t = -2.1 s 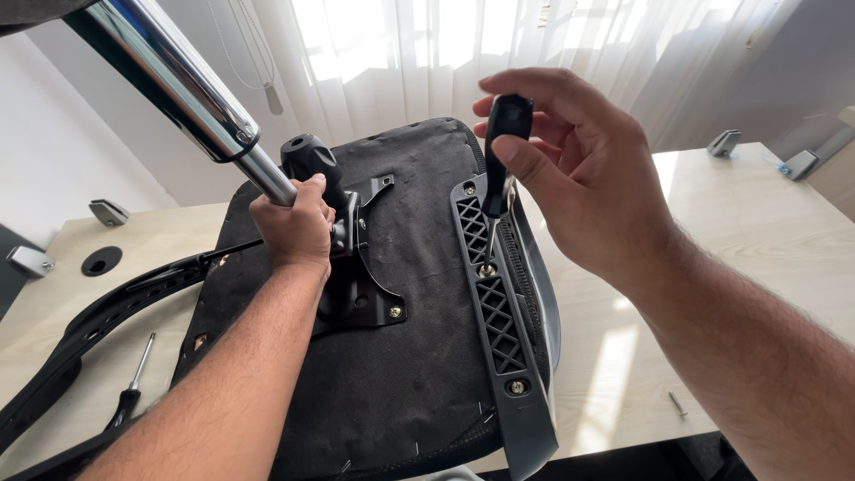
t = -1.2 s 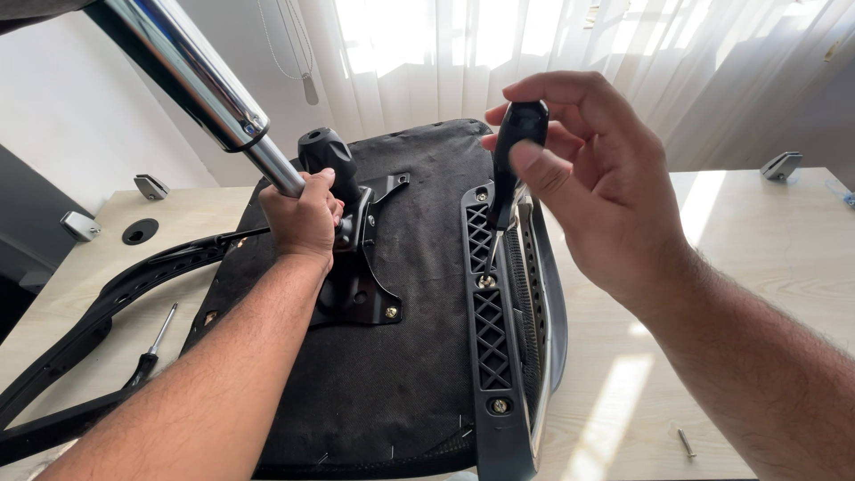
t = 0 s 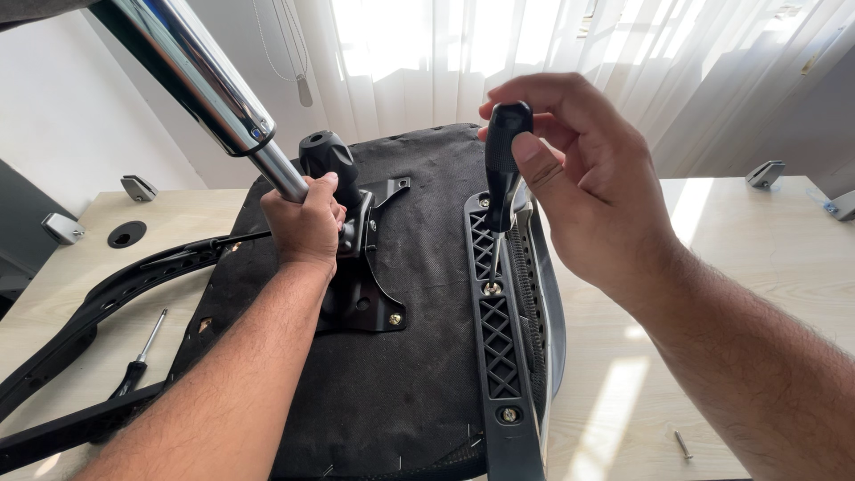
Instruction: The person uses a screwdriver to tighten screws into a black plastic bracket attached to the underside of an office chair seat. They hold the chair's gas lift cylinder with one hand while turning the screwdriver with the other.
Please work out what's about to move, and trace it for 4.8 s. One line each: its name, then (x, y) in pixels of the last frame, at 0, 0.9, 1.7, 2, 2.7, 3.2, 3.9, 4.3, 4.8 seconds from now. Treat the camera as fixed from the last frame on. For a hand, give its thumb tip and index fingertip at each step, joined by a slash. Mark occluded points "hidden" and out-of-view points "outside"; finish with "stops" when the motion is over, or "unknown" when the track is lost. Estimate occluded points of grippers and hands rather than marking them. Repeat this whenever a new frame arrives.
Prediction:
black-handled screwdriver: (501, 194) (511, 205) (499, 204) (504, 202) (499, 206) (495, 210) (497, 206) (491, 216) (495, 209)
right hand: (514, 142)/(505, 103) (480, 161)/(509, 112) (481, 162)/(490, 106) (511, 155)/(512, 109) (476, 173)/(497, 109) (472, 176)/(476, 123) (471, 170)/(489, 118) (462, 185)/(482, 117) (478, 165)/(482, 123)

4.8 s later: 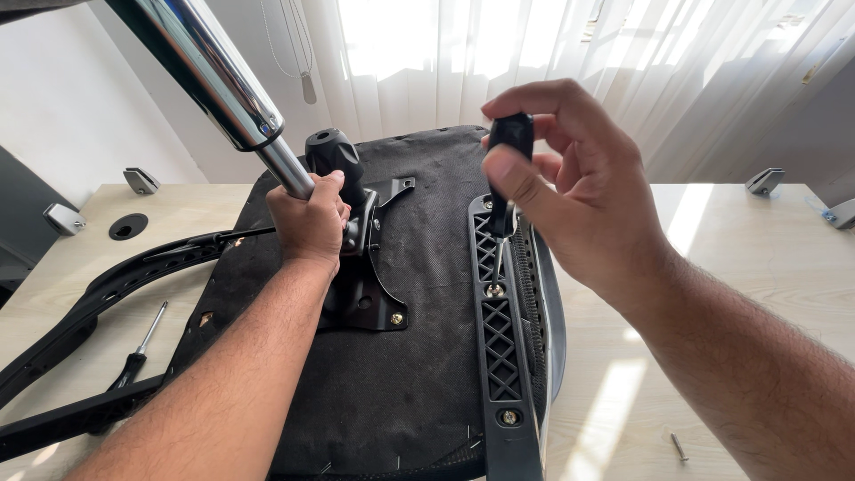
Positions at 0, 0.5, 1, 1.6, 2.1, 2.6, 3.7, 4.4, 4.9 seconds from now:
right hand: (486, 161)/(491, 119) (474, 179)/(492, 108) (476, 197)/(479, 125) (491, 173)/(509, 118) (503, 169)/(510, 116) (481, 197)/(492, 128) (488, 192)/(492, 121) (513, 163)/(495, 94) (478, 205)/(498, 128)

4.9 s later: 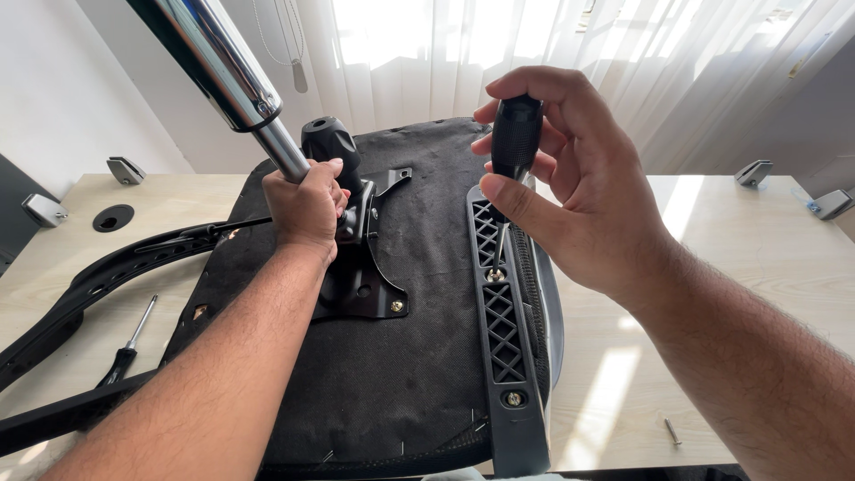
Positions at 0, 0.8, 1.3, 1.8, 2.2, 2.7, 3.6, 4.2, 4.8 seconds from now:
black-handled screwdriver: (508, 184) (496, 184) (480, 189) (477, 189) (475, 190) (478, 195) (472, 194) (448, 195) (455, 190)
metal screw: (496, 275) (489, 273) (490, 272) (490, 272) (489, 270) (489, 273) (485, 274) (466, 274) (460, 274)
left hand: (336, 164)/(327, 183) (332, 146)/(320, 185) (336, 149)/(322, 190) (334, 153)/(327, 183) (295, 117)/(269, 97) (227, 45)/(255, 57) (285, 84)/(269, 84) (269, 86)/(253, 82) (265, 88)/(247, 80)
right hand: (482, 185)/(502, 107) (507, 118)/(485, 90) (475, 153)/(473, 104) (486, 146)/(466, 111) (475, 151)/(460, 110) (480, 156)/(469, 119) (474, 153)/(459, 115) (449, 164)/(442, 106) (437, 152)/(451, 87)

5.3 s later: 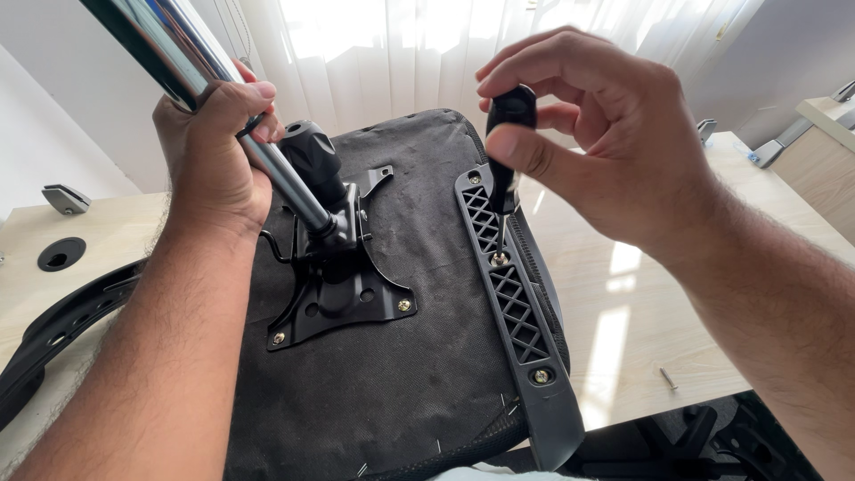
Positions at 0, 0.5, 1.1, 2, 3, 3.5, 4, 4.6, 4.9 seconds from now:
black-handled screwdriver: hidden hidden hidden hidden (523, 115) (638, 177) (621, 293) (627, 336) (627, 336)
right hand: (493, 145)/(486, 86) (491, 131)/(474, 90) (505, 119)/(475, 81) (494, 128)/(483, 72) (614, 27)/(615, 14) (704, 185)/(707, 193) (632, 319)/(650, 326) (582, 260)/(586, 253) (512, 264)/(516, 235)

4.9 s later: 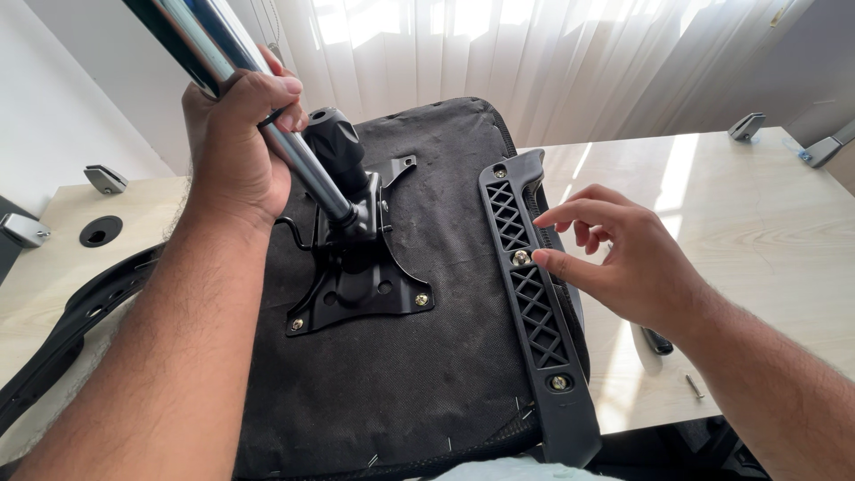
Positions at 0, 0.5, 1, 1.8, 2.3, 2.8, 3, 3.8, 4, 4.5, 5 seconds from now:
black-handled screwdriver: (655, 339) (655, 339) (655, 339) (655, 339) (655, 339) (655, 339) (655, 339) (655, 339) (655, 339) (655, 339) (639, 294)
metal screw: (521, 258) (519, 257) (518, 259) (517, 260) (513, 231) (538, 243) (536, 252) hidden hidden hidden (676, 311)
right hand: (532, 261)/(538, 231) (518, 266)/(529, 256) (511, 261)/(522, 255) (514, 259)/(524, 260) (515, 218)/(513, 227) (608, 189)/(519, 206) (636, 197)/(517, 206) (669, 199)/(657, 208) (673, 256)/(676, 252) (671, 310)/(678, 307) (630, 325)/(654, 309)

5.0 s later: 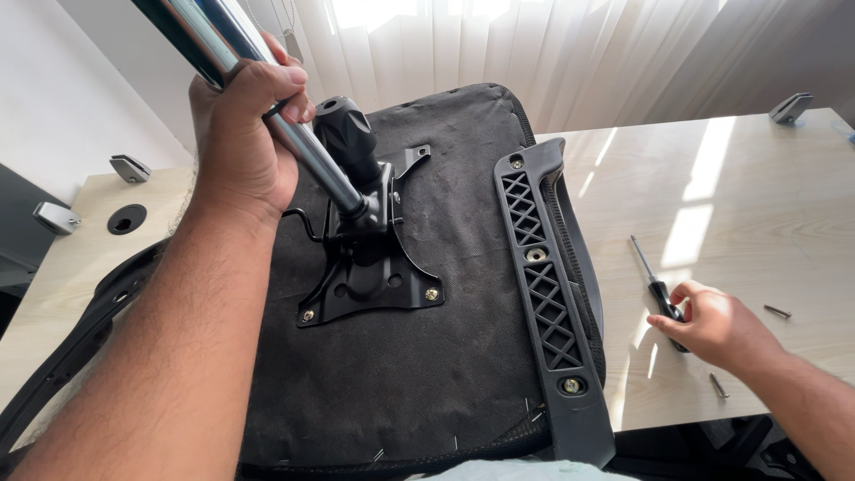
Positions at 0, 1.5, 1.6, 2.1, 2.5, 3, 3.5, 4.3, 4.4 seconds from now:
black-handled screwdriver: (660, 294) (609, 72) (599, 72) (557, 74) (554, 70) (547, 68) (548, 60) (541, 64) (541, 65)
left hand: (291, 78)/(277, 55) (292, 76)/(281, 62) (292, 79)/(282, 62) (296, 79)/(282, 71) (294, 77)/(283, 59) (299, 79)/(288, 63) (301, 78)/(291, 65) (307, 90)/(293, 77) (308, 91)/(294, 78)
right hand: (651, 322)/(678, 306) outside/(657, 13) unknown

